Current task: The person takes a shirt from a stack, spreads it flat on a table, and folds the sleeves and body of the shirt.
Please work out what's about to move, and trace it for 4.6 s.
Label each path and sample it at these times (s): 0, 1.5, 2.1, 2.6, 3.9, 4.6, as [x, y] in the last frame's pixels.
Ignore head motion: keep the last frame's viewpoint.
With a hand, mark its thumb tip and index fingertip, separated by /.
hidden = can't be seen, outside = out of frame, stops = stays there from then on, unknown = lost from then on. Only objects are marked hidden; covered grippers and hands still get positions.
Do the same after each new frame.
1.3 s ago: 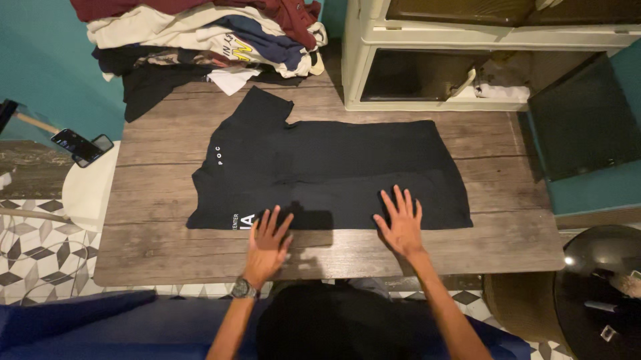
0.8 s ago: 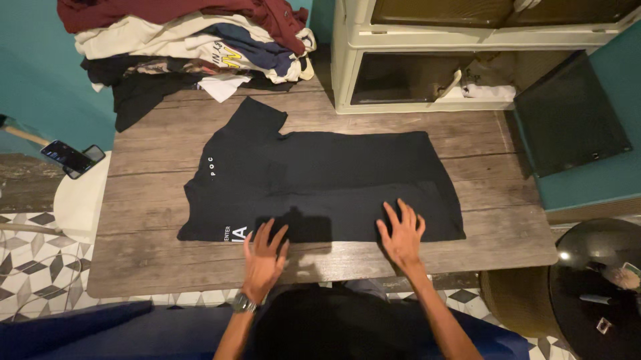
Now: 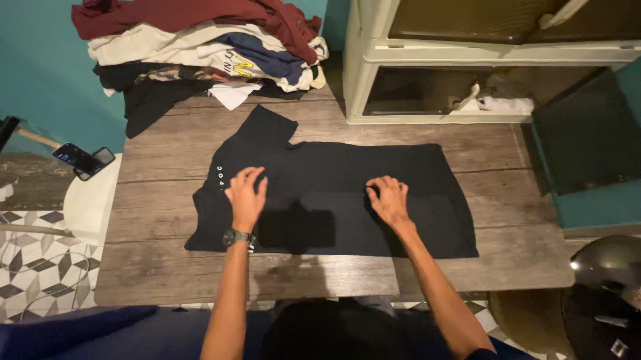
left hand: [268, 182]/[264, 170] [231, 259]/[228, 240] [195, 239]/[190, 230] [199, 243]/[195, 233] [301, 254]/[298, 234] [335, 239]/[330, 217]
right hand: [371, 191]/[370, 186] [345, 248]/[351, 223] [339, 258]/[341, 254] [336, 264]/[339, 256] [384, 223]/[393, 202] [445, 201]/[450, 193]

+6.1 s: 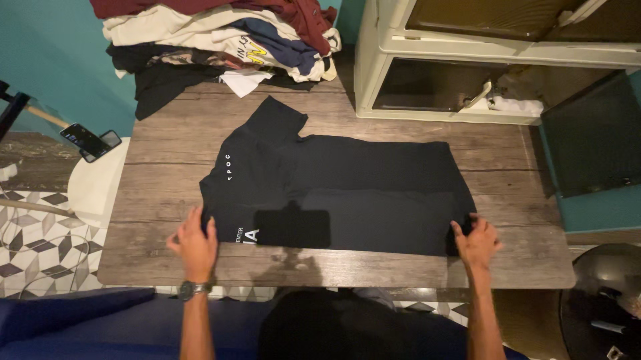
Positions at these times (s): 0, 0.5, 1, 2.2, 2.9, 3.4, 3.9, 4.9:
left hand: [211, 220]/[198, 205] [206, 225]/[198, 221] [201, 223]/[200, 217] [202, 222]/[202, 208] [209, 222]/[202, 213] [238, 171]/[232, 164] [247, 143]/[245, 141] [257, 151]/[255, 149]
right hand: [455, 222]/[475, 214] [459, 226]/[470, 223] [460, 235]/[465, 231] [465, 237]/[472, 219] [457, 224]/[470, 214] [310, 173]/[313, 165] [292, 165]/[297, 163] [285, 169]/[290, 168]

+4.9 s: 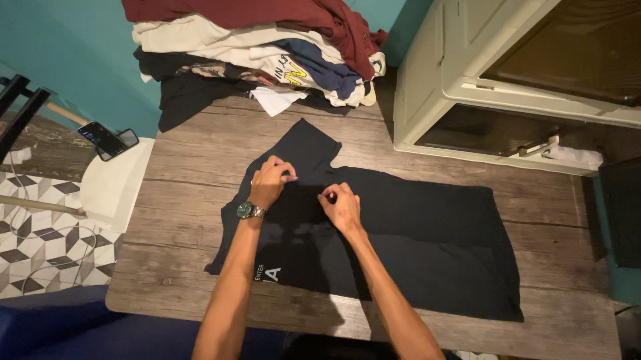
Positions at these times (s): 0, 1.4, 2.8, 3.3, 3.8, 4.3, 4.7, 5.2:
left hand: [293, 176]/[291, 173] [251, 251]/[249, 243] [277, 250]/[269, 233] [253, 256]/[242, 235] [223, 255]/[216, 247] [225, 255]/[223, 232] [231, 268]/[225, 239] [289, 254]/[279, 230]
right hand: [320, 198]/[325, 197] [315, 251]/[323, 245] [328, 250]/[333, 249] [438, 269]/[455, 253] [468, 265]/[480, 238] [467, 248]/[469, 239] [469, 245]/[474, 236] [445, 266]/[463, 245]

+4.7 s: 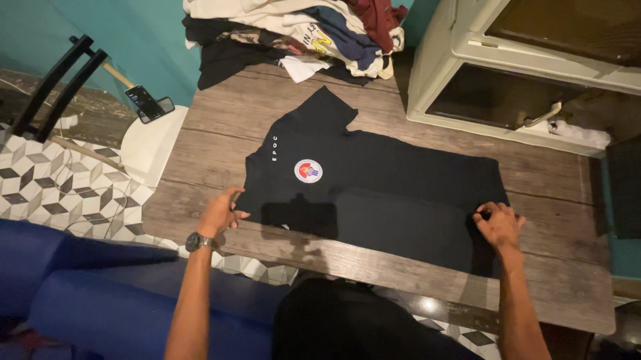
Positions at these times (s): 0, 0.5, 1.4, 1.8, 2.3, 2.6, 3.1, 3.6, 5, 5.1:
black T-shirt: [375, 191] [372, 191] [372, 191] [366, 197] [366, 192] [371, 191] [371, 210] [369, 213] [372, 219] [372, 220]
left hand: [248, 216]/[245, 191] [302, 204]/[294, 181] [277, 155]/[272, 141] [285, 124]/[273, 121] [285, 111]/[277, 111] [273, 118]/[268, 119] [256, 186]/[257, 183] [249, 193]/[250, 190] [266, 198]/[261, 188] [268, 195]/[263, 185]
right hand: [472, 215]/[478, 208] [447, 230]/[466, 212] [471, 198]/[482, 183] [468, 165]/[470, 155] [471, 162]/[475, 161] [480, 172]/[485, 166] [473, 237]/[473, 231] [482, 241]/[483, 234] [316, 206]/[322, 190] [315, 205]/[321, 189]

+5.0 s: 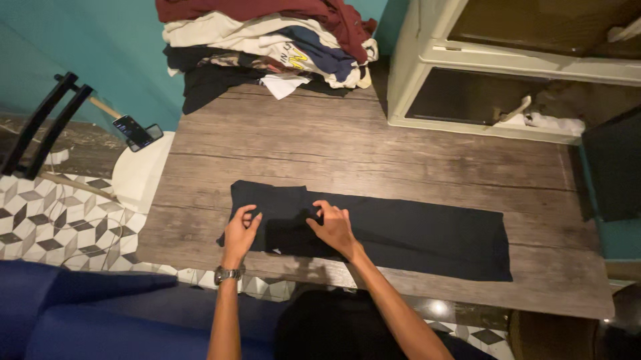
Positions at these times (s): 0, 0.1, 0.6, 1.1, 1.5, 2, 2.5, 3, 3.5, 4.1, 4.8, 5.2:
black T-shirt: [366, 231] [365, 231] [365, 231] [367, 229] [367, 229] [358, 226] [362, 225] [360, 225] [369, 224] [336, 217] stops
left hand: [260, 217]/[254, 208] [261, 214]/[256, 205] [256, 225]/[261, 208] [268, 222]/[268, 205] [301, 211]/[306, 197] [320, 214]/[314, 193] [276, 194]/[269, 177] [296, 204]/[294, 188] [328, 222]/[327, 199] [360, 204]/[372, 201] [355, 218]/[356, 203] [351, 219]/[346, 197]
right hand: [308, 222]/[314, 205] [307, 221]/[313, 204] [311, 225]/[315, 206] [329, 217]/[330, 205] [418, 224]/[419, 218] [478, 231]/[502, 234] [484, 231]/[492, 228] [484, 229]/[493, 229] [491, 226]/[500, 225] [377, 222]/[388, 202] [425, 221]/[424, 220] [383, 226]/[396, 200]

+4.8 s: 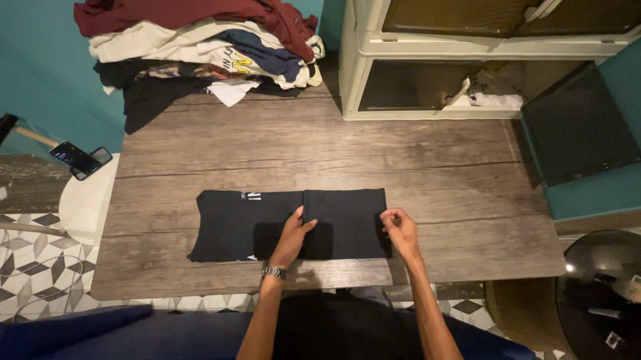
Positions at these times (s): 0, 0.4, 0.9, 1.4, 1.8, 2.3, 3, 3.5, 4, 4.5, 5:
black T-shirt: [290, 225] [290, 225] [290, 225] [290, 225] [288, 228] [289, 227] [306, 222] [278, 221] [272, 228] [267, 227] [287, 223]
left hand: [314, 222]/[314, 207] [311, 224]/[303, 202] [347, 224]/[345, 205] [338, 223]/[335, 203] [337, 223]/[334, 201] [337, 223]/[325, 200] [348, 210]/[335, 190] [307, 226]/[303, 216] [299, 247]/[302, 238] [299, 230]/[299, 216] [282, 241]/[301, 227]
right hand: [383, 215]/[383, 214] [342, 227]/[352, 199] [343, 224]/[342, 200] [351, 223]/[359, 202] [376, 223]/[388, 218] [374, 220]/[378, 218] [380, 195]/[382, 182] [250, 210]/[258, 197] [227, 232]/[236, 214] [293, 196]/[298, 190] [324, 198]/[324, 196]

